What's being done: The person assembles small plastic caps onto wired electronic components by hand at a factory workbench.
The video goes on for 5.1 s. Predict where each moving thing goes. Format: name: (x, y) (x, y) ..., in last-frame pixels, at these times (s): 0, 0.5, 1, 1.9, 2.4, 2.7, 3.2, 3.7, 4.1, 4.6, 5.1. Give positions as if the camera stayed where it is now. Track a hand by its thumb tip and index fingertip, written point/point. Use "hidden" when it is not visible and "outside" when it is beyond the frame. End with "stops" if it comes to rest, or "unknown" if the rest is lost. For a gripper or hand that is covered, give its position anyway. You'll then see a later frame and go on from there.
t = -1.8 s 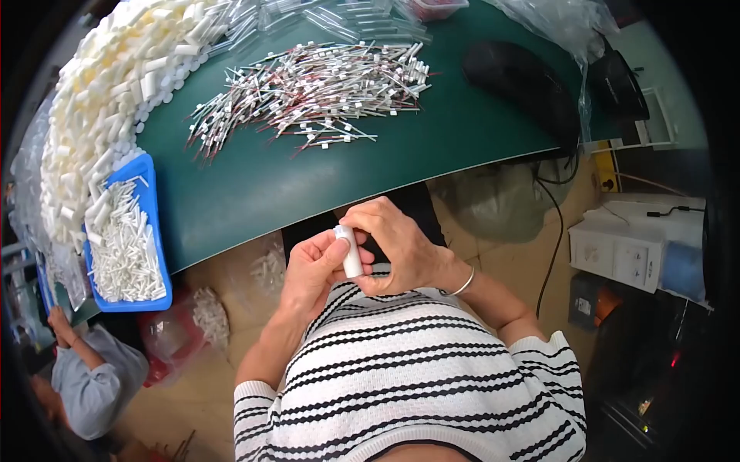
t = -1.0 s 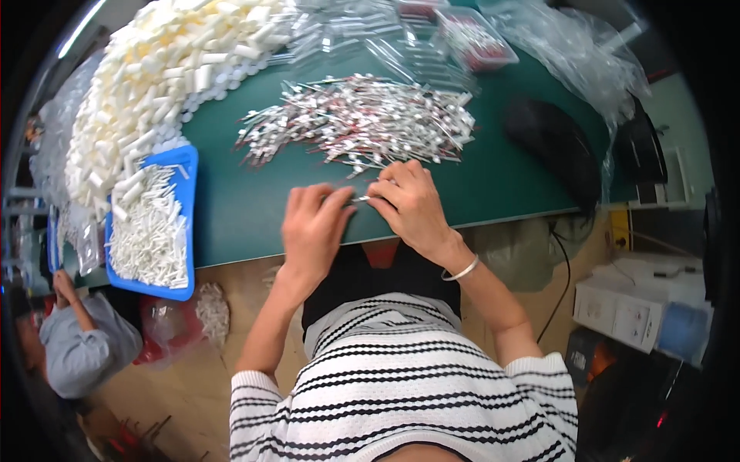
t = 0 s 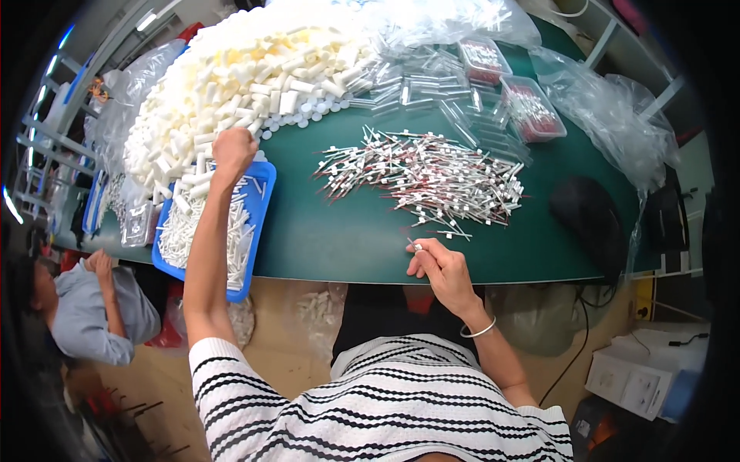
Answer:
wired component with red lead: (417, 247) (411, 260) (423, 280) (412, 275) (408, 280) (405, 282) (432, 236) (431, 247) (402, 253) (426, 256) hidden
round translucent cap: hidden (397, 254) (390, 262) (401, 272) (403, 276) (411, 269) (443, 226) (438, 240) (406, 252) (435, 255) (443, 246)
thin white sleeve: hidden hidden hidden hidden hidden hidden (372, 235) (399, 256) (403, 256) (409, 255) (422, 254)
left hand: (257, 144)/(251, 142) (390, 257)/(400, 245) (380, 260)/(392, 246) (396, 275)/(400, 260) (403, 287)/(403, 269) (251, 181)/(247, 184) (366, 241)/(366, 228) (395, 266)/(398, 255) (390, 260)/(396, 254) (290, 106)/(277, 104) (415, 258)/(412, 238)
right hand: (419, 252)/(415, 247) (413, 266)/(409, 267) (426, 283)/(430, 286) (415, 281)/(417, 278) (408, 280)/(401, 269) (412, 271)/(403, 264) (455, 229)/(436, 214) (447, 247)/(432, 230) (409, 247)/(410, 253) (434, 265)/(432, 246) (451, 249)/(439, 239)

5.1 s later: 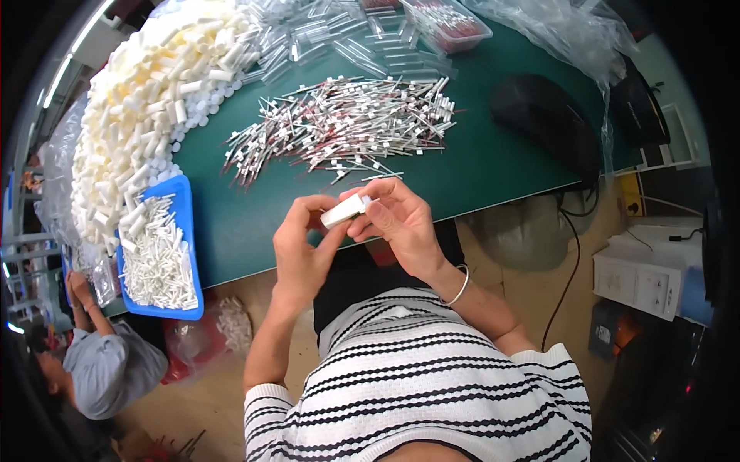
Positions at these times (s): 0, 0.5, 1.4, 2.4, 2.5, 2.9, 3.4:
round translucent cap: (367, 201) (378, 208) (433, 209) (391, 248) (377, 255) (377, 268) (408, 229)
white foam cylinder: (341, 210) (352, 221) (406, 205) (373, 252) (364, 257) (371, 273) (408, 251)
clear plastic tube: hidden hidden hidden (356, 255) (356, 259) (368, 276) (408, 251)
left hand: (345, 222)/(332, 202) (338, 233)/(339, 217) (360, 75)/(370, 61) (365, 264)/(370, 247) (368, 264)/(371, 253) (372, 274)/(372, 273) (412, 236)/(413, 241)
right hand: (375, 203)/(361, 194) (395, 202)/(372, 198) (408, 218)/(410, 199) (401, 258)/(397, 241) (387, 263)/(388, 254) (383, 276)/(385, 264) (422, 241)/(396, 246)

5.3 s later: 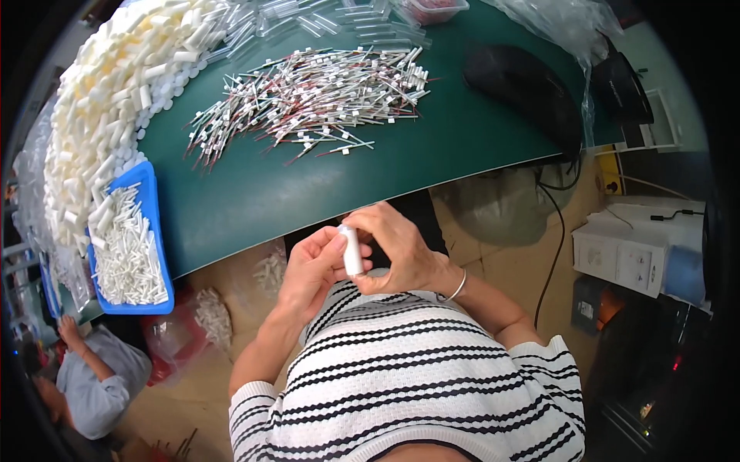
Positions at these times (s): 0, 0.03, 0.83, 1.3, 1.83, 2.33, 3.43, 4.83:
wired component with red lead: hidden hidden (346, 187) (367, 206) (321, 183) (333, 204) (315, 216) (299, 167)
round translucent cap: hidden hidden hidden hidden (259, 182) (288, 196) (307, 216) (303, 156)
left hand: (339, 238)/(353, 239) (332, 241)/(345, 242) (137, 196)/(135, 196) (151, 154)/(136, 156) (258, 174)/(260, 163) (274, 198)/(285, 177) (302, 227)/(305, 205) (277, 203)/(281, 187)
right hand: (358, 271)/(350, 225) (351, 277)/(342, 229) (361, 202)/(351, 186) (368, 206)/(366, 201) (329, 189)/(325, 187) (339, 209)/(340, 211) (315, 223)/(314, 217) (315, 158)/(296, 142)

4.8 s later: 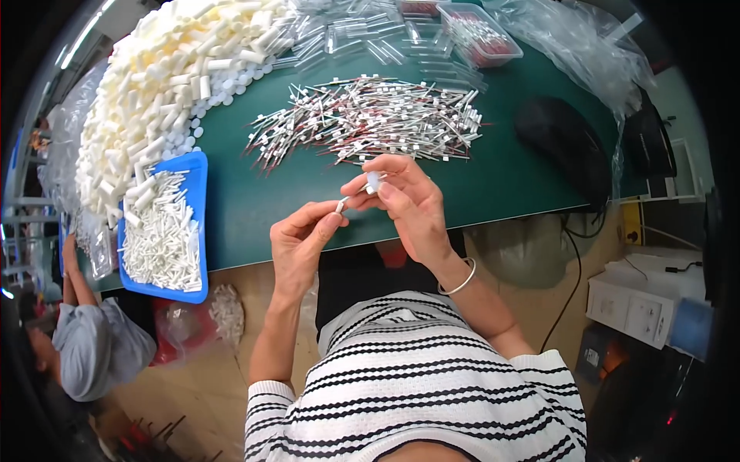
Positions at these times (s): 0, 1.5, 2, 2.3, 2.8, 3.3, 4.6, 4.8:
wired component with red lead: (369, 189) (391, 175) hidden hidden hidden hidden hidden hidden
round translucent cap: (375, 180) (397, 171) (401, 196) (403, 202) (422, 211) (477, 204) (402, 275) (417, 246)
thin white sleeve: (340, 207) (363, 176) (372, 206) (376, 217) hidden hidden hidden hidden
white foam cylinder: hidden (340, 163) (378, 213) (375, 211) (395, 207) (450, 195) (393, 286) (412, 264)
clear plastic tube: hidden hidden hidden hidden hidden (362, 72) (388, 291) (411, 267)
left hand: (337, 217)/(342, 204) (327, 172)/(328, 158) (368, 226)/(373, 213) (359, 227)/(363, 204) (368, 176)/(373, 170) (378, 86)/(376, 72) (396, 277)/(401, 279) (412, 253)/(412, 254)
right hand: (386, 185)/(369, 166) (397, 180)/(383, 169) (413, 194)/(389, 191) (412, 201)/(392, 193) (404, 216)/(407, 197) (453, 205)/(450, 187) (414, 274)/(418, 264) (422, 261)/(407, 261)

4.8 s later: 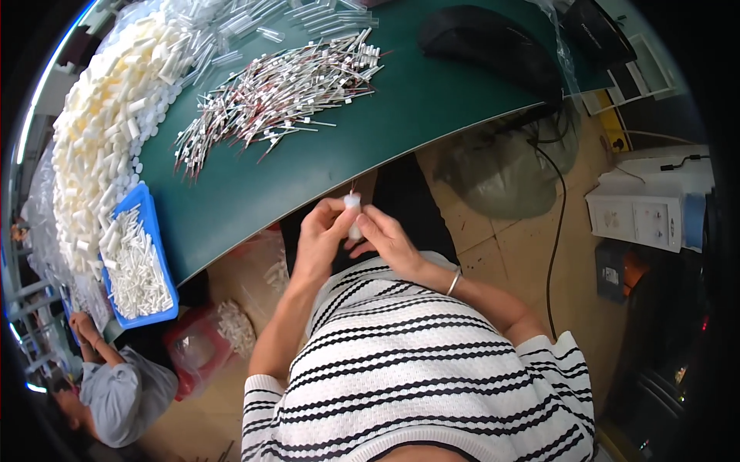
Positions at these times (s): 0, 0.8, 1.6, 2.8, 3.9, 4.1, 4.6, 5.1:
round translucent cap: (353, 200) (357, 182) (337, 204) hidden hidden hidden hidden hidden
white foam cylinder: (354, 219) (363, 200) (349, 225) hidden hidden hidden hidden hidden
clear plastic tube: (354, 223) (363, 200) (349, 226) hidden hidden hidden hidden hidden
wired component with red lead: hidden hidden hidden (338, 144) (314, 166) (300, 185) (307, 193) (286, 206)
round translucent cap: hidden hidden hidden hidden (229, 161) (267, 189) (276, 197) (279, 207)
left hand: (349, 209)/(353, 209) (347, 183)/(363, 182) (329, 210)/(345, 201) (315, 159)/(320, 143) (214, 163)/(219, 153) (253, 193)/(264, 172) (263, 200)/(273, 181) (279, 215)/(276, 198)
right hand: (361, 213)/(350, 218) (371, 181)/(360, 210) (365, 242)/(348, 193) (374, 146)/(376, 142) (318, 168)/(321, 169) (307, 184)/(312, 186) (316, 193)/(322, 193) (289, 208)/(290, 204)

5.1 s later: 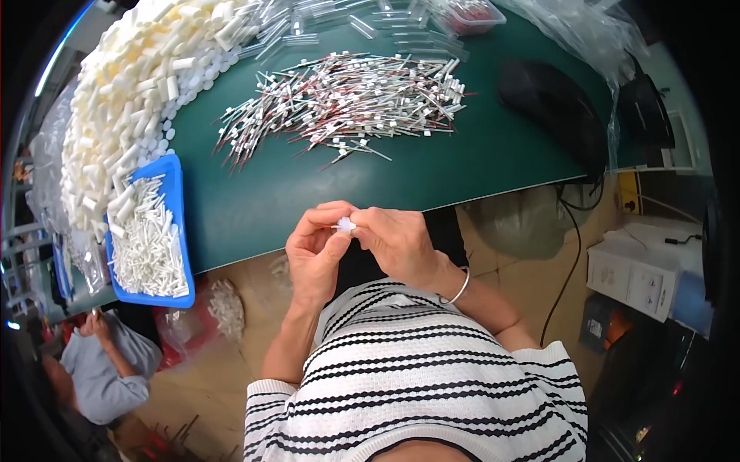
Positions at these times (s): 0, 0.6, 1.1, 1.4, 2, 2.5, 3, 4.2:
wired component with red lead: (353, 226) (352, 226) (349, 172) (352, 179) (336, 203) (347, 192) (353, 162) hidden
round translucent cap: (345, 225) (351, 224) (356, 160) (357, 169) (342, 200) (354, 187) (359, 159) (411, 167)
thin white sleeve: hidden hidden (308, 189) (326, 196) (323, 210) (327, 201) (325, 162) hidden
white foam cylinder: hidden hidden hidden hidden hidden hidden (328, 161) (380, 161)
left hand: (345, 235)/(343, 216) (161, 195)/(160, 192) (304, 201)/(305, 183) (323, 207)/(325, 192) (323, 214)/(322, 201) (182, 67)/(187, 61) (336, 182)/(333, 167) (350, 61)/(362, 55)
right hand: (355, 229)/(357, 226) (361, 233)/(338, 223) (365, 170)/(347, 145) (368, 174)/(351, 152) (345, 210)/(342, 200) (357, 201)/(350, 177) (361, 170)/(351, 151) (390, 177)/(394, 163)

